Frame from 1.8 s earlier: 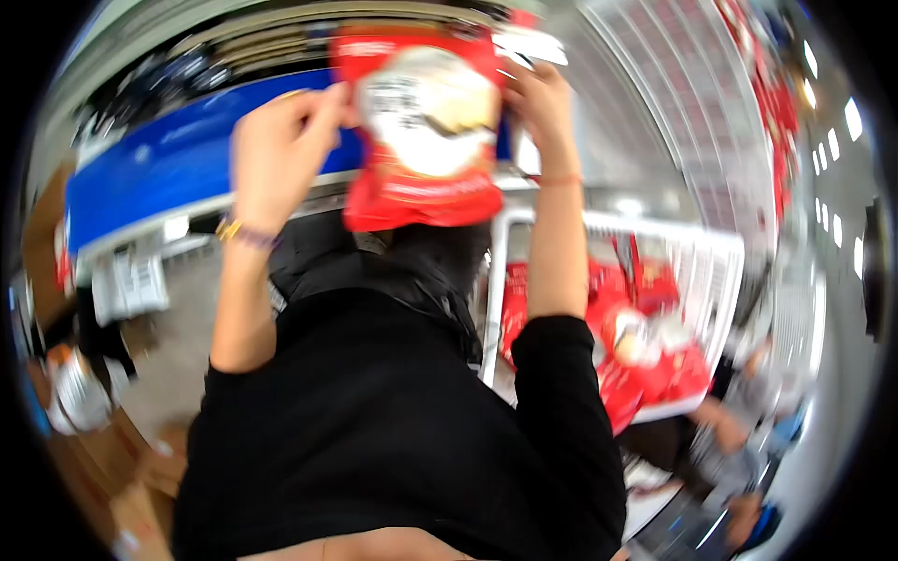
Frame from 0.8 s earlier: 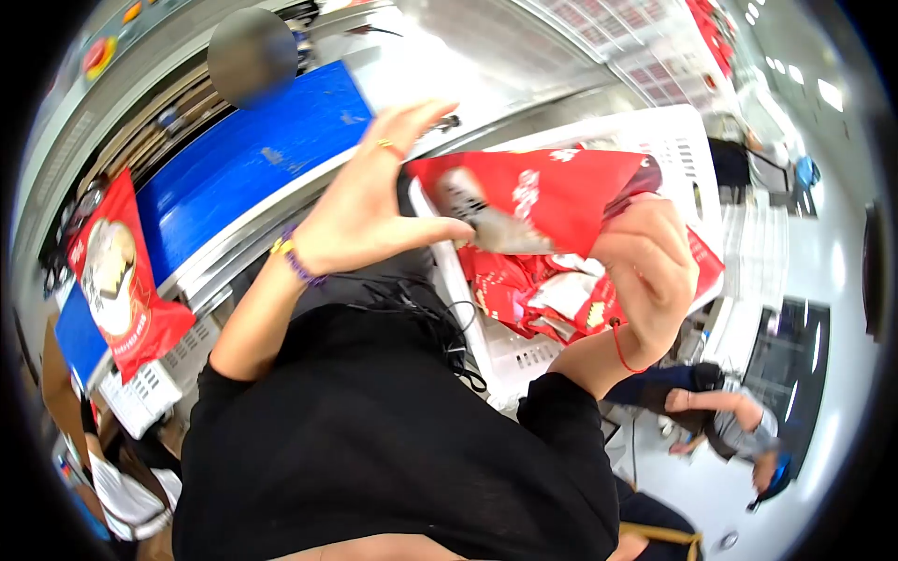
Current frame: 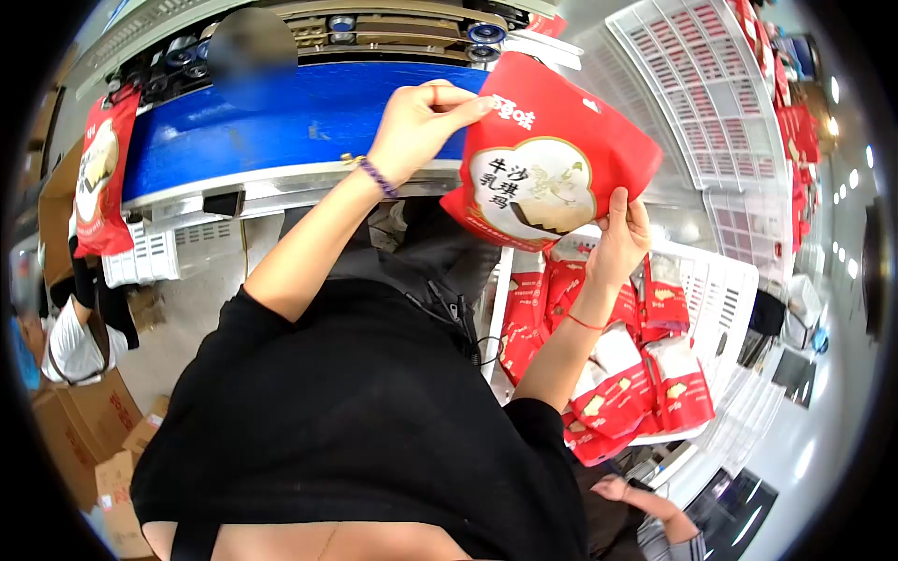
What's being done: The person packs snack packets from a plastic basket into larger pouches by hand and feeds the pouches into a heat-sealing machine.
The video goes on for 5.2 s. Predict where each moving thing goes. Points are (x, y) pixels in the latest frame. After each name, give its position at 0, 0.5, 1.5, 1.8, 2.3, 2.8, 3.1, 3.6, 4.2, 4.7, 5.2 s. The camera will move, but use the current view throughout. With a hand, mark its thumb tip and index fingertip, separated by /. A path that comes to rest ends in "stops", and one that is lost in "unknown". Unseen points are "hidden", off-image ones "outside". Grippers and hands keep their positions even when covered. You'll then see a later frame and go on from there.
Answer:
red snack pouch: (547, 157) (552, 137) (32, 247) (32, 247) (32, 247) (32, 247) (32, 247) (32, 247) hidden hidden hidden
red snack pouch: hidden hidden hidden (590, 299) (613, 284) (564, 285) (558, 260) (571, 204) (562, 138) (423, 116) (328, 115)
left hand: (483, 105)/(486, 106) (500, 63)/(493, 76) (466, 175)/(467, 181) (559, 258)/(558, 259) (546, 247)/(555, 228) (499, 228)/(493, 205) (496, 235)/(479, 195) (496, 129)/(479, 126) (497, 57)/(493, 76) (376, 42)/(372, 57) (448, 215)/(461, 222)
right hand: (621, 188)/(617, 176) (607, 110)/(624, 97) (587, 200)/(596, 205) (604, 305)/(601, 311) (629, 289)/(620, 290) (586, 279)/(590, 277) (529, 250)/(568, 213) (617, 204)/(611, 191) (622, 94)/(640, 112) (528, 51)/(558, 73) (566, 269)/(575, 272)

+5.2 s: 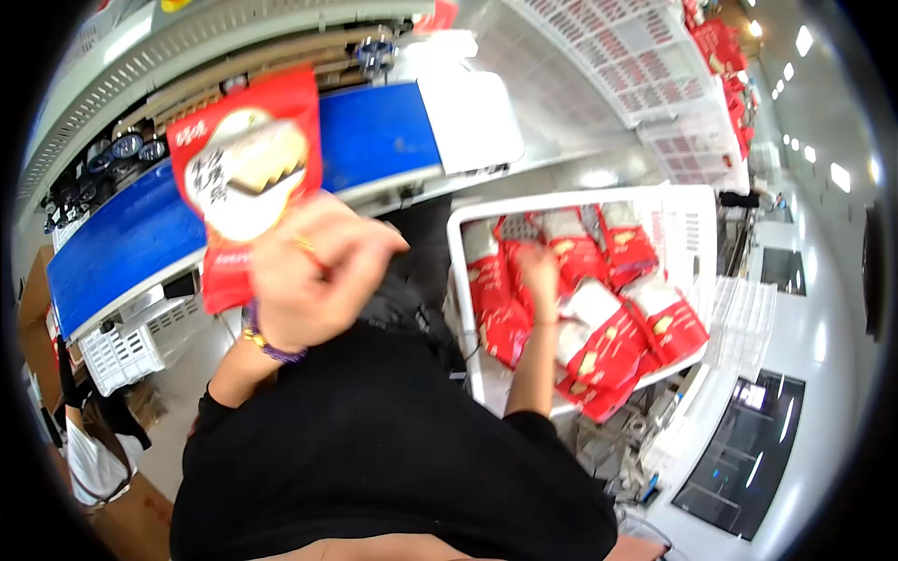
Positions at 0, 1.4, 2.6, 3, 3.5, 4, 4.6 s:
red snack pouch: (526, 273) (419, 214) (327, 175) (378, 177) stops
red snack pouch: (627, 245) (627, 245) (627, 245) (627, 245) (635, 230) (543, 225) (452, 209)
left hand: (373, 234)/(385, 237) (401, 166)/(388, 159) (234, 139)/(250, 148) (470, 244)/(473, 251) (501, 221)/(500, 221) (486, 224)/(488, 189) (404, 167)/(413, 160)
right hand: (520, 249)/(529, 249) (508, 188)/(501, 177) (431, 70)/(440, 71) (622, 250)/(621, 250) (635, 234)/(629, 236) (543, 256)/(557, 234) (523, 179)/(520, 166)

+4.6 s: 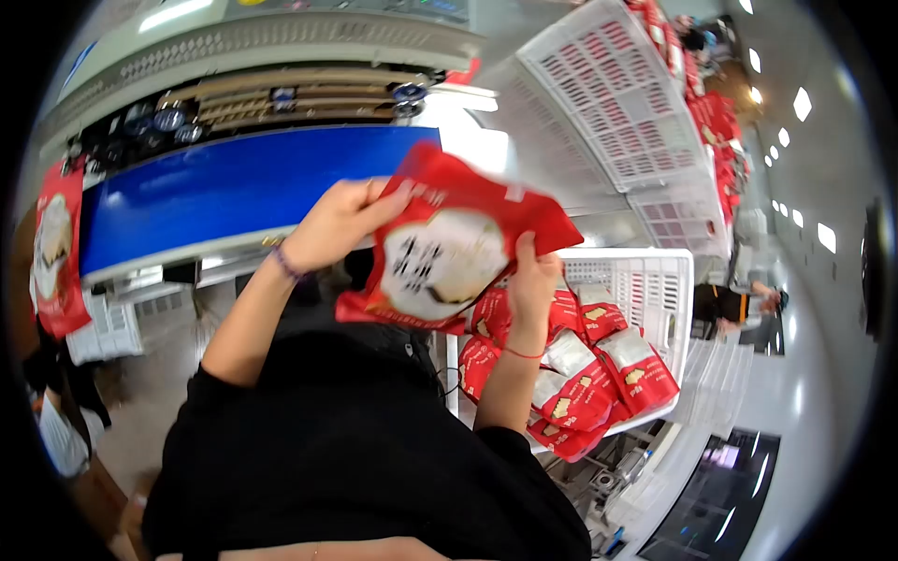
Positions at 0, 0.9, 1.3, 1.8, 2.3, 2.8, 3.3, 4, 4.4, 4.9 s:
red snack pouch: (452, 245) (417, 177) (357, 192) (211, 198) (211, 198) (211, 198) (211, 198) hidden hidden hidden
red snack pouch: (638, 372) (638, 372) (638, 372) (639, 364) (588, 315) (460, 211) (488, 202) (469, 190) (425, 184) (348, 184)
red snack pouch: hidden hidden hidden (565, 374) (565, 374) (565, 374) (565, 374) hidden hidden (546, 364)
left hand: (406, 200)/(415, 195) (369, 113)/(370, 130) (274, 149)/(283, 167) (498, 259)/(488, 273) (530, 315)/(564, 266) (440, 196)/(438, 177) (460, 170)/(453, 170) (433, 141)/(434, 154) (350, 149)/(339, 159) (474, 227)/(475, 231)
right hand: (518, 228)/(517, 215) (483, 116)/(495, 122) (427, 113)/(441, 124) (637, 381)/(648, 395) (634, 293)/(650, 279) (478, 237)/(500, 203) (536, 196)/(533, 190) (514, 151)/(526, 150) (440, 125)/(450, 126) (588, 346)/(607, 355)

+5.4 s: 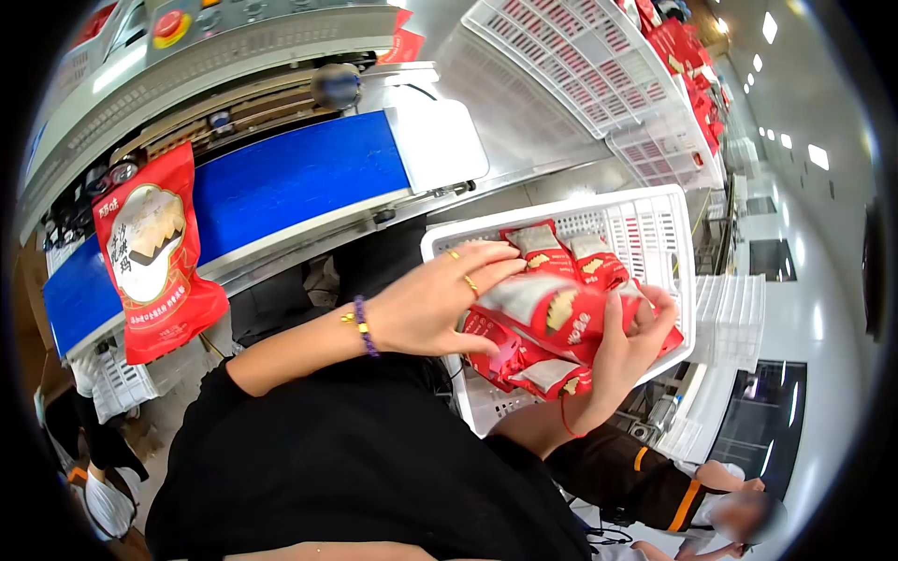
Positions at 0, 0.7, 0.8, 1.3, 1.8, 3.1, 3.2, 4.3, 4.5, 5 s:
red snack pouch: (554, 311) (481, 219) (471, 204) (435, 158) (392, 151) (101, 272) (101, 272) (101, 272) (101, 272) hidden
red snack pouch: hidden hidden hidden hidden hidden hidden hidden (476, 168) (487, 176) (501, 154)
left hand: (498, 344)/(528, 261) (435, 210)/(441, 193) (410, 183)/(425, 188) (406, 111)/(390, 137) (347, 96)/(347, 114) (680, 204)/(690, 187) (639, 185)/(650, 161) (448, 167)/(446, 154) (452, 169)/(455, 156) (456, 121)/(446, 130)
right hand: (617, 288)/(644, 283) (495, 220)/(508, 195) (508, 218)/(513, 198) (506, 124)/(499, 116) (451, 94)/(463, 93) (589, 235)/(610, 237) (599, 231)/(606, 238) (501, 190)/(506, 167) (535, 185)/(532, 165) (541, 131)/(537, 131)

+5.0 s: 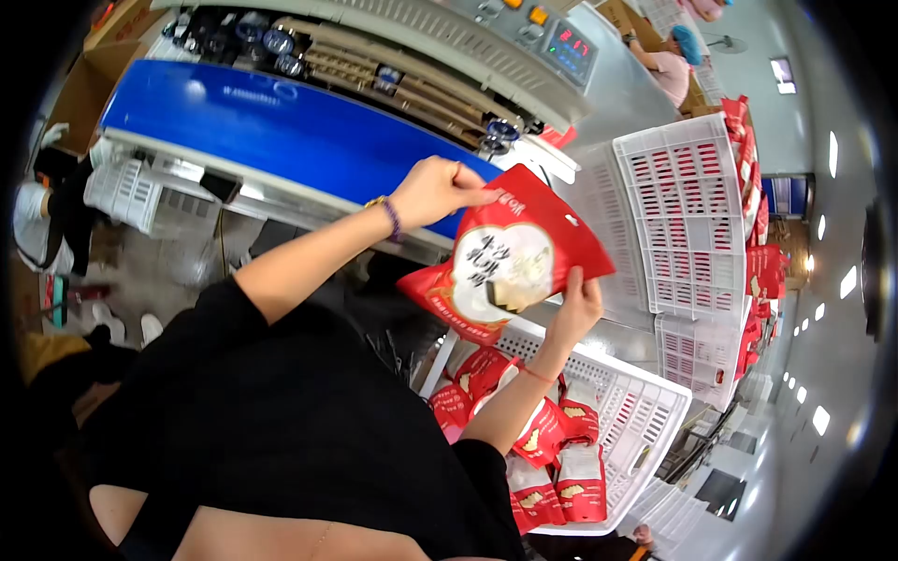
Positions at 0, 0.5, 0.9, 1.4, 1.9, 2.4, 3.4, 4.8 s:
red snack pouch: (505, 257) (507, 231) (443, 190) (416, 185) (416, 185) (416, 185) hidden hidden
red snack pouch: hidden hidden hidden (530, 416) (555, 426) (440, 327) (519, 232) (77, 91)
left hand: (489, 194)/(474, 198) (490, 151)/(485, 162) (408, 119)/(402, 128) (494, 323)/(500, 327) (486, 339)/(477, 332) (470, 295)/(481, 271) (496, 151)/(486, 165) (466, 331)/(471, 326)
right hand: (578, 263)/(574, 261) (582, 208)/(596, 220) (534, 166)/(545, 174) (548, 438)/(552, 456) (561, 443)/(570, 444) (524, 330)/(545, 326) (585, 208)/(596, 226) (488, 381)/(498, 375)

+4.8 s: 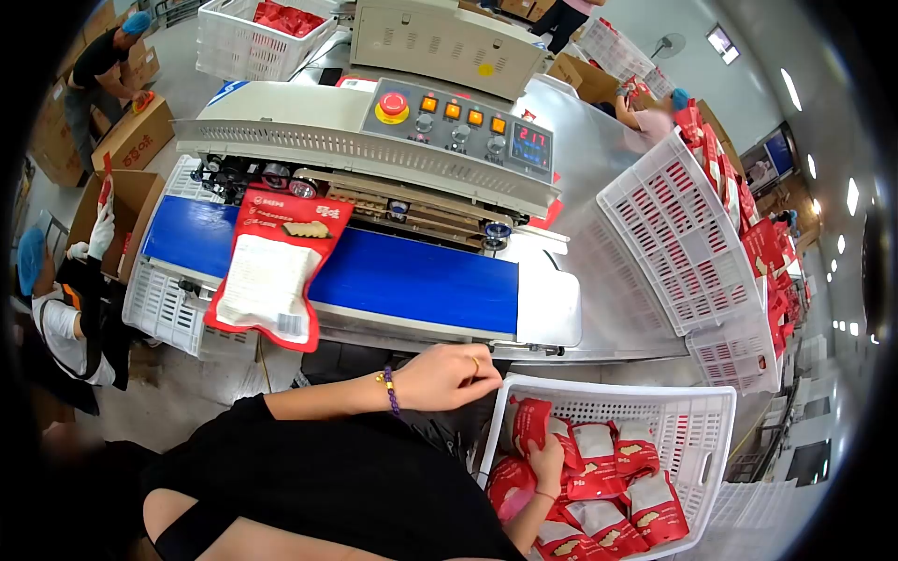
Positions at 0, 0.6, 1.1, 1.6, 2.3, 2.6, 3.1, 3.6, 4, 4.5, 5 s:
red snack pouch: (540, 432) (436, 371) (513, 343) (533, 312) (190, 240) (190, 240) (190, 240) (190, 240) (190, 240) (190, 240) hidden
red snack pouch: hidden hidden hidden hidden hidden hidden (537, 423) (508, 351) (507, 334) (528, 311) (455, 296)
left hand: (493, 384)/(497, 381) (473, 362)/(481, 347) (503, 308)/(489, 311) (514, 256)/(512, 266) (404, 248)/(410, 252) (511, 386)/(511, 388) (517, 443)/(536, 412) (496, 338)/(493, 316) (494, 279)/(465, 294) (496, 242)/(493, 253) (388, 235)/(384, 255)
right hand: (532, 437)/(540, 430) (622, 395)/(572, 349) (581, 352)/(582, 345) (597, 283)/(611, 293) (547, 291)/(534, 293) (531, 457)/(552, 457) (538, 421)/(533, 398) (543, 355)/(557, 343) (566, 318)/(565, 320) (575, 266)/(588, 279) (502, 243)/(521, 260)

